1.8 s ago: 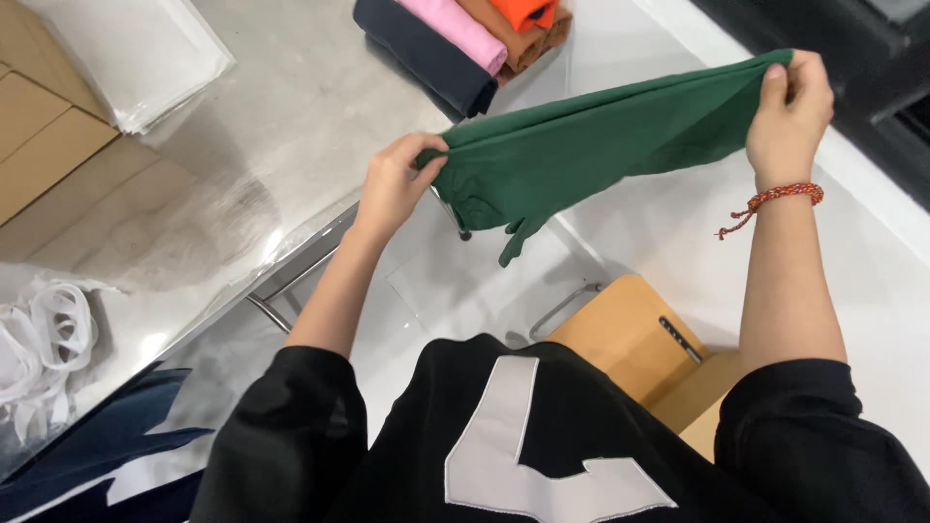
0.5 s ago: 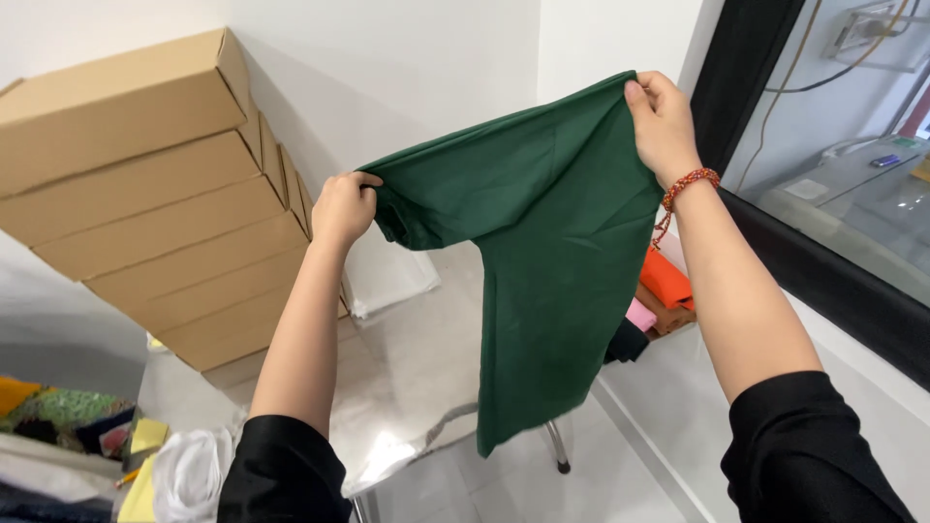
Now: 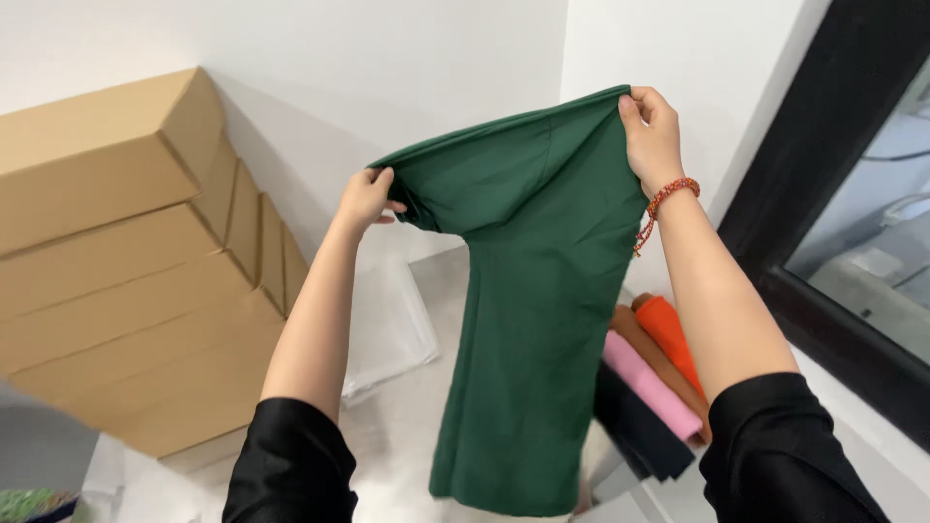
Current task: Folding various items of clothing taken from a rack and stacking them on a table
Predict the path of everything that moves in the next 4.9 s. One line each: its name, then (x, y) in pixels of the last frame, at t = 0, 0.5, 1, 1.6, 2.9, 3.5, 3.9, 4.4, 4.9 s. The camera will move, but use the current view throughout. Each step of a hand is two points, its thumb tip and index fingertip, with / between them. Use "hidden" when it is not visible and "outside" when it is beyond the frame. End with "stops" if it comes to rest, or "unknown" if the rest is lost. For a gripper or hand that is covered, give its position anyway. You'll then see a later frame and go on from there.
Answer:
dark green shirt: (535, 276) (504, 168) (475, 249) (468, 359) (463, 388) (468, 415) (469, 413) (478, 389) (475, 388)
left hand: (388, 170)/(393, 175) (357, 96)/(370, 102) (350, 234)/(368, 242) (338, 394)/(341, 397) (468, 490)/(479, 456) outside/(413, 501) (405, 505)/(408, 504) (434, 462)/(437, 447) (444, 484)/(453, 457)
right hand: (625, 98)/(613, 100) (591, 63)/(582, 53) (514, 265)/(509, 260) (467, 485)/(464, 481) (497, 471)/(498, 448) (513, 522)/(480, 496) outside/(511, 510) (541, 464)/(554, 483) (495, 493)/(491, 476)

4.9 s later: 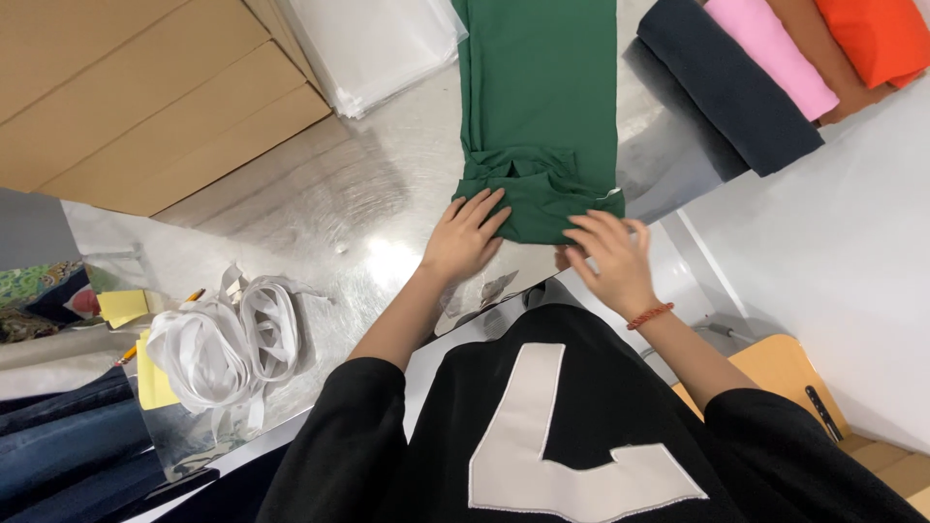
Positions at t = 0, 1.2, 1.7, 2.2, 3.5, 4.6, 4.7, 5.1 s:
dark green shirt: (541, 123) (539, 42) (548, 65) (567, 96) (561, 67) (561, 98) stops
left hand: (500, 238)/(510, 210) (479, 156)/(472, 148) (494, 212)/(501, 188) (495, 188)/(483, 169) (502, 166)/(493, 156) (506, 188)/(501, 137) (503, 176)/(496, 133) (524, 170)/(505, 111)
right hand: (569, 249)/(566, 232) (608, 145)/(615, 124) (608, 199)/(595, 179) (648, 175)/(659, 144) (629, 161)/(631, 122) (610, 181)/(605, 138) (615, 176)/(611, 134) (612, 150)/(627, 119)

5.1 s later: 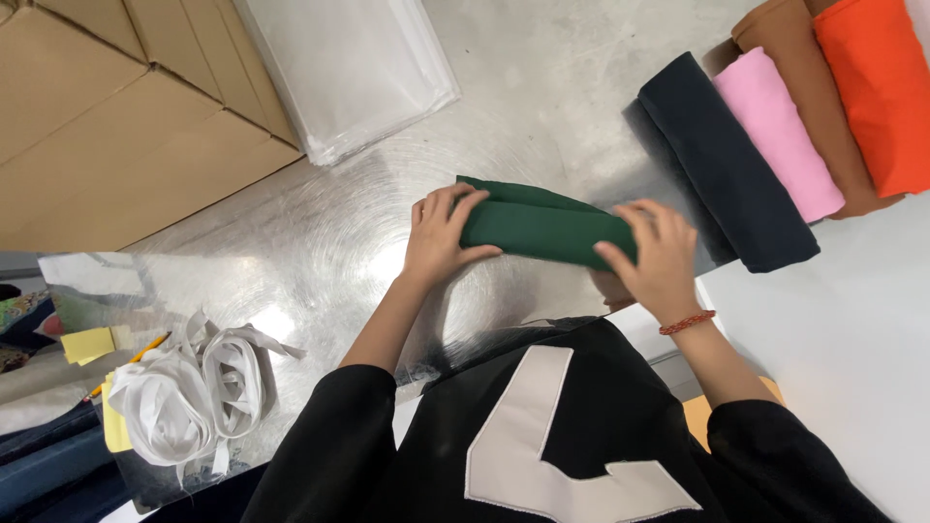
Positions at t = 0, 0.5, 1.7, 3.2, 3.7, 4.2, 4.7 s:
dark green shirt: (541, 227) (530, 195) (615, 241) (807, 45) stops
left hand: (502, 253)/(486, 190) (484, 164)/(459, 150) (611, 200)/(624, 211) (407, 376)/(392, 361) outside outside outside
right hand: (596, 244)/(615, 210) (570, 215)/(591, 208) (657, 330)/(680, 268) (592, 274)/(564, 244) outside outside outside

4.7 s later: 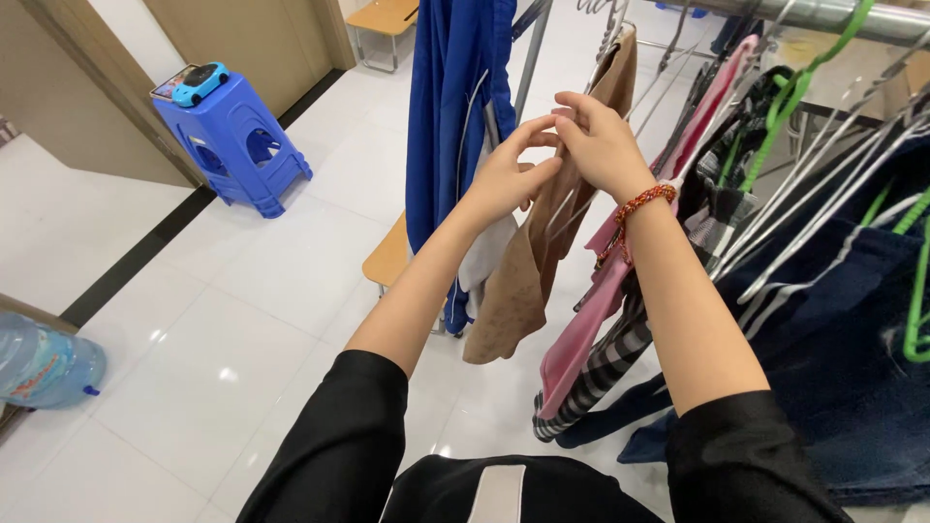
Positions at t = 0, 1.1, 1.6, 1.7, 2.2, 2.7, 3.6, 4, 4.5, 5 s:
tan patterned T-shirt: (535, 247) (533, 260) (504, 326) (499, 334) (509, 406) outside outside outside outside outside
left hand: (555, 160)/(564, 120) (523, 248)/(516, 252) (521, 247)/(525, 265) (510, 255)/(520, 263) (490, 369)/(502, 360) outside outside outside outside outside
right hand: (563, 117)/(556, 98) (571, 94)/(553, 84) (601, 88)/(561, 109) (593, 125)/(564, 145) (496, 394)/(528, 382) outside unknown

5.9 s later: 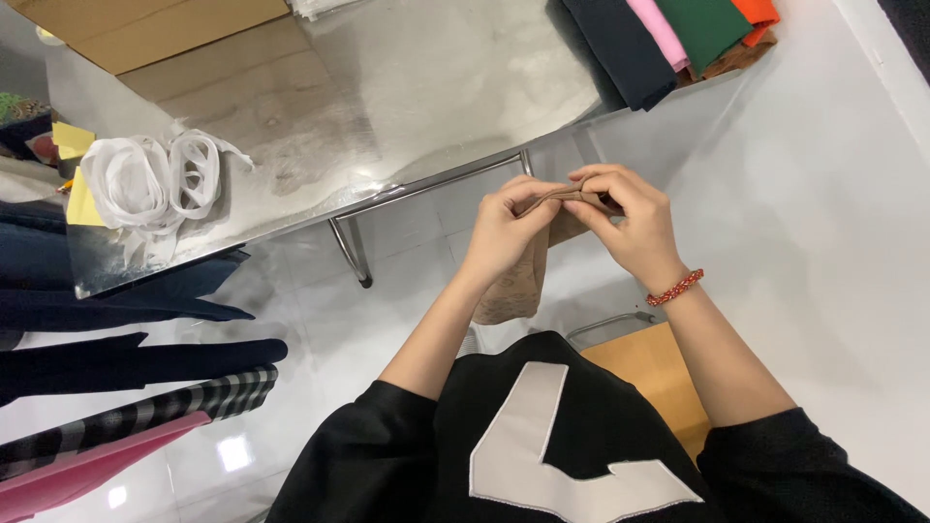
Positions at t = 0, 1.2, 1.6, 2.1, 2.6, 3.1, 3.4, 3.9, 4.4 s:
tan patterned T-shirt: (530, 254) (584, 223) (584, 232) (589, 236) (604, 248) (603, 252) (612, 239) (637, 205) (577, 184)
left hand: (559, 202)/(568, 187) (503, 229)/(500, 223) (551, 233)/(523, 215) (548, 234)/(536, 218) (536, 251)/(532, 242) (469, 228)/(482, 222) (489, 223)/(494, 224) (509, 203)/(508, 203) (391, 198)/(395, 192)
right hand: (567, 200)/(581, 200) (634, 153)/(636, 131) (603, 179)/(604, 160) (623, 197)/(620, 182) (655, 216)/(650, 186) (714, 231)/(704, 218) (738, 224)/(732, 214) (790, 182)/(798, 172) (690, 97)/(703, 87)

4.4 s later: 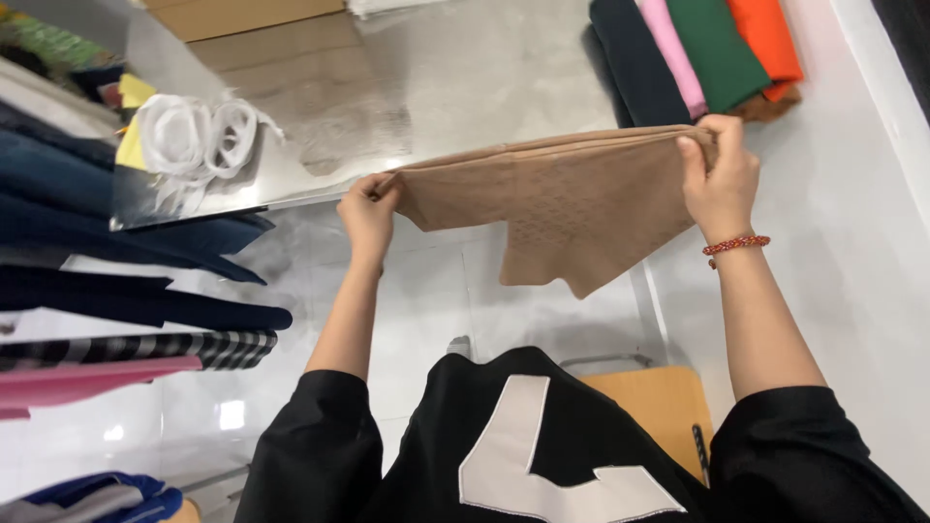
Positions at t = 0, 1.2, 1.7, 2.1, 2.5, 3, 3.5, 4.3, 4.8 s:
tan patterned T-shirt: (567, 203) (497, 26) (502, 45) (507, 25) (499, 9) (512, 56) (513, 52) (516, 37) (515, 82)
left hand: (394, 187)/(399, 182) (356, 13)/outside (380, 28)/outside (377, 9)/outside (499, 2)/outside (454, 65)/(444, 59) outside outside (471, 32)/(474, 22)
right hand: (686, 138)/(701, 131) outside outside (433, 64)/(430, 56) outside/(505, 9) (545, 42)/(566, 15) outside outside (565, 47)/(564, 32)

